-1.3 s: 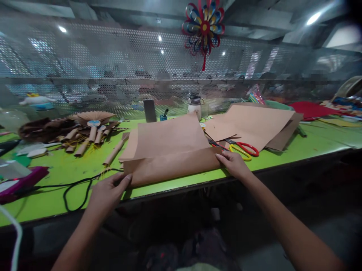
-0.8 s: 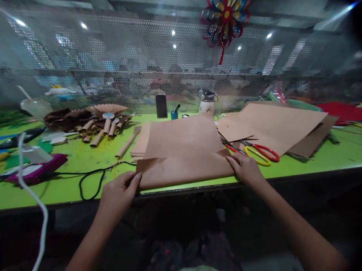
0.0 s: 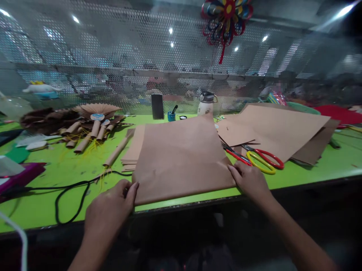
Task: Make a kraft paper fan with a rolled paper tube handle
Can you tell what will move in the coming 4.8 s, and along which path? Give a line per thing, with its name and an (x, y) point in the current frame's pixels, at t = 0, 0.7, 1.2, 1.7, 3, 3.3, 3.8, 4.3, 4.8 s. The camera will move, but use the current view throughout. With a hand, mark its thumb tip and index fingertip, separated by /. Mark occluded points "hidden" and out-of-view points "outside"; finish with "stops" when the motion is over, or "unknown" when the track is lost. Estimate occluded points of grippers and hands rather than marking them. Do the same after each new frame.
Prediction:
right hand: (230, 167)/(234, 171) (231, 167)/(235, 172) (233, 169)/(237, 175) (234, 171)/(240, 178) (232, 169)/(236, 174) stops

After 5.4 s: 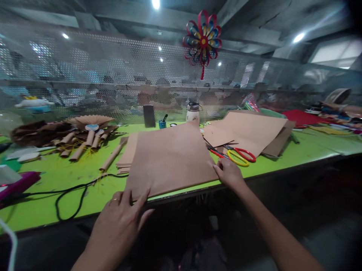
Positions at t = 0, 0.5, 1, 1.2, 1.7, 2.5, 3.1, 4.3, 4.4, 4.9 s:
left hand: (147, 208)/(148, 188) (153, 209)/(148, 190) (159, 213)/(164, 190) (163, 214)/(166, 190) (173, 216)/(174, 191) (170, 217)/(166, 191) (136, 227)/(129, 200) (157, 219)/(155, 197) (161, 218)/(159, 196) (158, 212)/(155, 194)
right hand: (215, 165)/(219, 169) (215, 165)/(218, 169) (214, 166)/(218, 170) (215, 166)/(216, 166) (176, 210)/(171, 191) (216, 197)/(213, 179) (220, 196)/(219, 178) (206, 190)/(210, 179) (191, 194)/(190, 182) (203, 191)/(202, 179)

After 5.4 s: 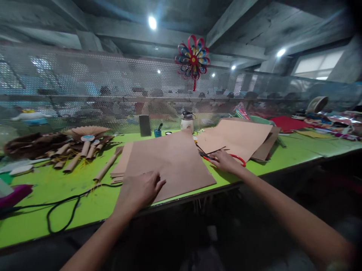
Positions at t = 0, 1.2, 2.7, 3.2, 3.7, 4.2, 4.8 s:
red utility knife: (210, 159) (222, 172) (236, 192) (237, 194) (235, 193) (231, 196) (229, 197)
left hand: (164, 179)/(158, 181) (166, 179)/(160, 179) (199, 216)/(202, 183) stops
right hand: (211, 160)/(211, 158) (225, 174)/(219, 170) (244, 196)/(234, 190) (247, 199)/(238, 193) (243, 198)/(234, 192) (240, 201)/(231, 194) (236, 203)/(228, 196)

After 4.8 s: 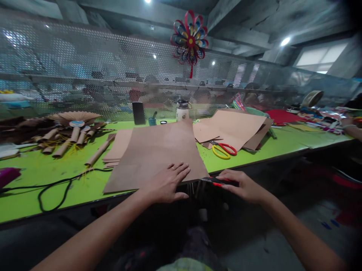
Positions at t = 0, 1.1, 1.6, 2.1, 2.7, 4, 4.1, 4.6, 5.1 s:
red utility knife: (217, 182) (197, 186) (194, 188) (200, 187) (189, 190) (158, 201) (157, 201) (160, 199) (150, 203)
left hand: (188, 198)/(192, 170) (187, 199)/(192, 171) (178, 187)/(184, 167) (160, 183)/(168, 179) (161, 182)/(169, 178) (160, 181)/(168, 179) (157, 180)/(164, 177) (127, 190)/(136, 187) (127, 190)/(137, 187)
right hand: (223, 187)/(216, 181) (205, 191)/(199, 185) (201, 192)/(194, 187) (209, 190)/(202, 184) (198, 194)/(191, 189) (170, 202)/(160, 197) (170, 202)/(160, 198) (173, 201)/(165, 197) (166, 204)/(157, 200)

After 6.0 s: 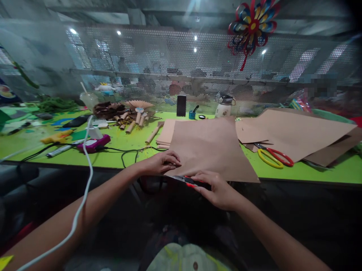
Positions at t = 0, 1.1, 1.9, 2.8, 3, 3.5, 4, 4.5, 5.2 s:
red utility knife: (190, 182) (248, 141) (242, 129) (249, 131) stops
left hand: (176, 168)/(182, 167) (174, 160)/(175, 165) (174, 160)/(169, 166) (173, 165)/(173, 165) (174, 163)/(173, 164) (175, 159)/(174, 163) (167, 154)/(167, 159) (210, 180)/(213, 181) (204, 175)/(208, 181)
right hand: (196, 189)/(187, 182) (251, 151)/(248, 145) (230, 135)/(231, 137) (222, 153)/(224, 152) (230, 162)/(228, 156) (231, 186)/(223, 166) (234, 182)/(226, 175) (227, 180)/(225, 164) (226, 177)/(229, 171)

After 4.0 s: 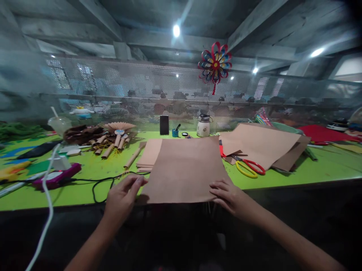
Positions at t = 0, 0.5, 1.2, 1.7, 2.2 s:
large kraft paper sheet: (188, 169) (190, 165) (193, 164) (196, 167) (195, 167)
kraft paper strip: hidden hidden (187, 189) (187, 195) (190, 202)
left hand: (146, 179)/(147, 184) (192, 202)/(196, 203) (186, 198)/(191, 203) (186, 197)/(190, 203) (180, 200)/(191, 199)
right hand: (216, 200)/(209, 193) (210, 199)/(207, 181) (210, 195)/(212, 189) (207, 200)/(198, 184) (202, 204)/(191, 182)

